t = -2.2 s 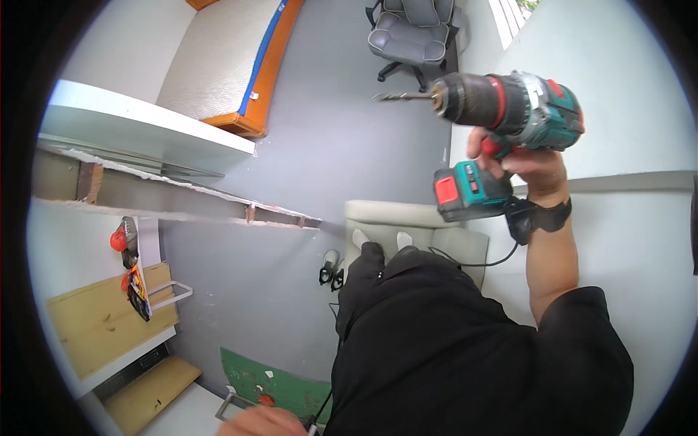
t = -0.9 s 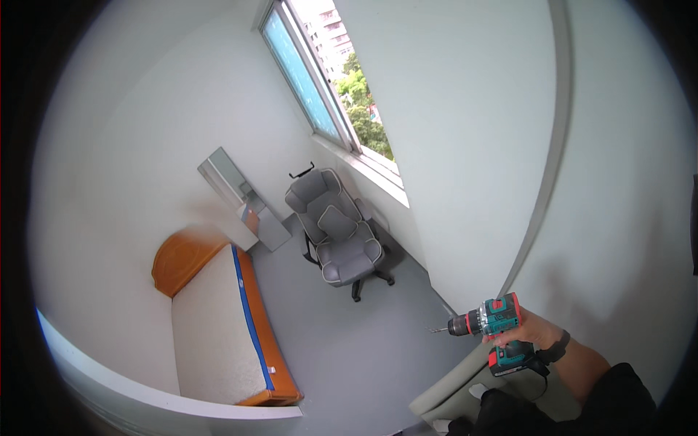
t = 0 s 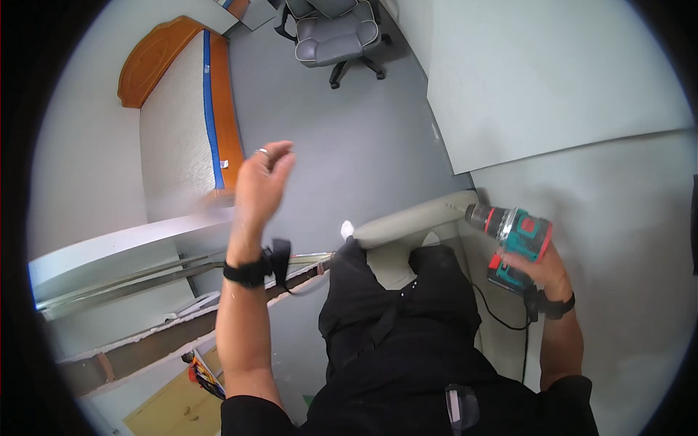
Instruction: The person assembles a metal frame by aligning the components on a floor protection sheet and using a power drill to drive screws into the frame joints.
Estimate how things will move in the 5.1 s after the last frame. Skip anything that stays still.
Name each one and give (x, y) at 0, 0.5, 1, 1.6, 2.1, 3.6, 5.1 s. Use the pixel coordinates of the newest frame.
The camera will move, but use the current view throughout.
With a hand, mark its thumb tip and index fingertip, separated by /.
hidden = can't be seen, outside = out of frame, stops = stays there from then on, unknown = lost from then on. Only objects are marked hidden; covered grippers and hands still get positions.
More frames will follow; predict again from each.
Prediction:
teal and red cordless drill: (517, 240) (496, 235) (502, 238) (500, 239) (510, 230) outside hidden
small metal screw: hidden hidden (345, 184) hidden hidden outside hidden
left hand: (295, 161)/(294, 149) (328, 174)/(328, 171) (350, 193)/(348, 194) (365, 193)/(362, 193) (333, 217)/(331, 214) outside unknown
right hand: (508, 258)/(511, 233) (490, 248)/(490, 236) (494, 252)/(504, 238) (488, 247)/(502, 242) (504, 246)/(510, 226) outside unknown

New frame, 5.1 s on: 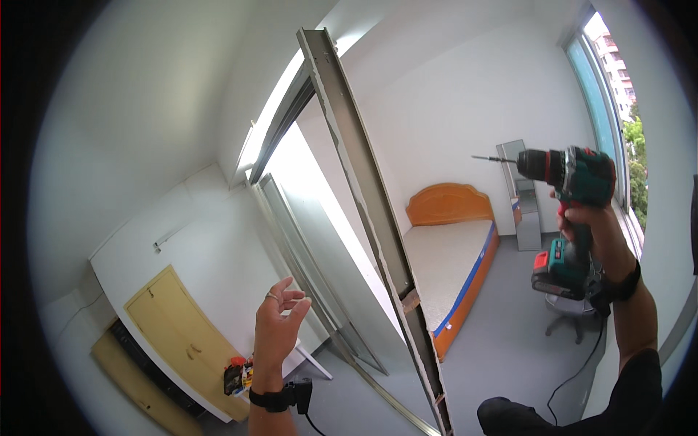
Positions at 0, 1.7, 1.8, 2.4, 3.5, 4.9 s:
teal and red cordless drill: (575, 196) (551, 170) (551, 170) (551, 174) (486, 82) (373, 42)
small metal screw: (479, 157) (483, 148) (483, 150) (480, 161) (406, 39) (309, 35)
left hand: (307, 298)/(293, 279) (317, 87)/(296, 79) (317, 87)/(296, 78) (319, 71)/(282, 57) (282, 83)/(252, 89) (291, 79)/(272, 102)
right hand: (575, 213)/(559, 192) (552, 182)/(539, 173) (552, 182)/(539, 173) (549, 184)/(537, 176) (483, 93)/(476, 86) (362, 50)/(365, 58)

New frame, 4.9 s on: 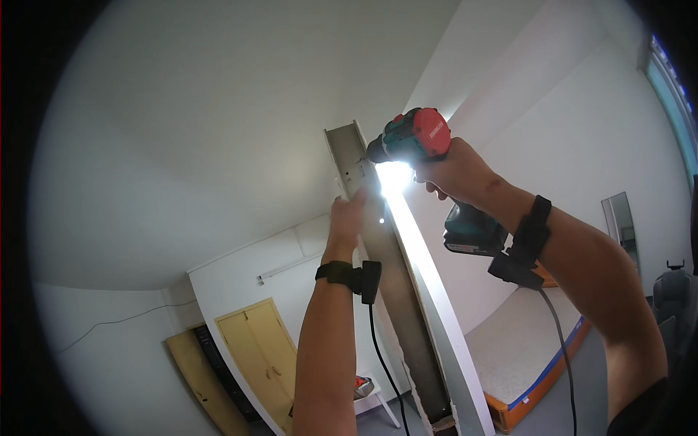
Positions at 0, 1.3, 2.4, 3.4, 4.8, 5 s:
teal and red cordless drill: (431, 158) (443, 179) (411, 238) (412, 234) (412, 243) (406, 240)
small metal screw: (359, 161) (356, 151) (321, 235) (324, 232) hidden hidden
left hand: (364, 187)/(353, 204) (353, 203)/(335, 180) (331, 167)/(346, 165) (339, 173)/(348, 165) (327, 164)/(340, 159) (326, 165)/(344, 165)
right hand: (417, 173)/(425, 179) (437, 179)/(430, 178) (406, 242)/(398, 244) (406, 242)/(398, 244) (407, 249)/(394, 247) (407, 249)/(393, 246)

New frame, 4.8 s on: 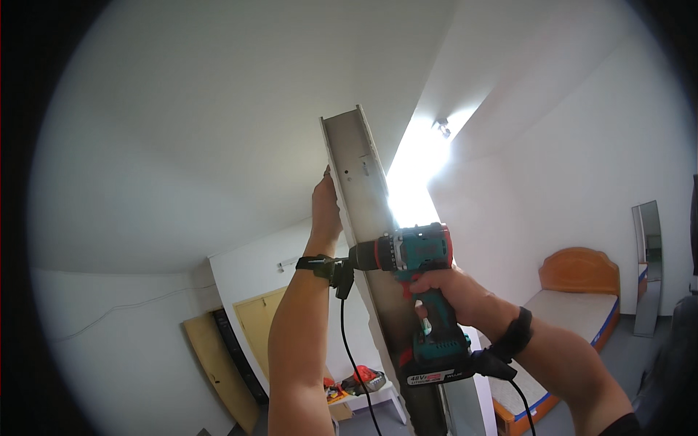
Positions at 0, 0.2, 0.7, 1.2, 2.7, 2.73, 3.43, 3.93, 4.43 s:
teal and red cordless drill: (421, 272) (414, 270) (415, 266) (438, 248) (481, 13) (485, 14) (472, 5) outside outside
left hand: (330, 168)/(347, 161) (329, 170)/(351, 169) (323, 172)/(347, 173) (313, 180)/(337, 178) (322, 188)/(338, 182) (325, 185)/(341, 179) (333, 166)/(352, 163) (365, 187)/(357, 163) (361, 179)/(358, 163)
right hand: (414, 282)/(400, 274) (413, 284)/(399, 275) (407, 283)/(399, 280) (428, 268)/(422, 265) (464, 7)/(472, 2) (470, 9)/(478, 1) (452, 8)/(463, 9) (437, 3)/(452, 2) outside

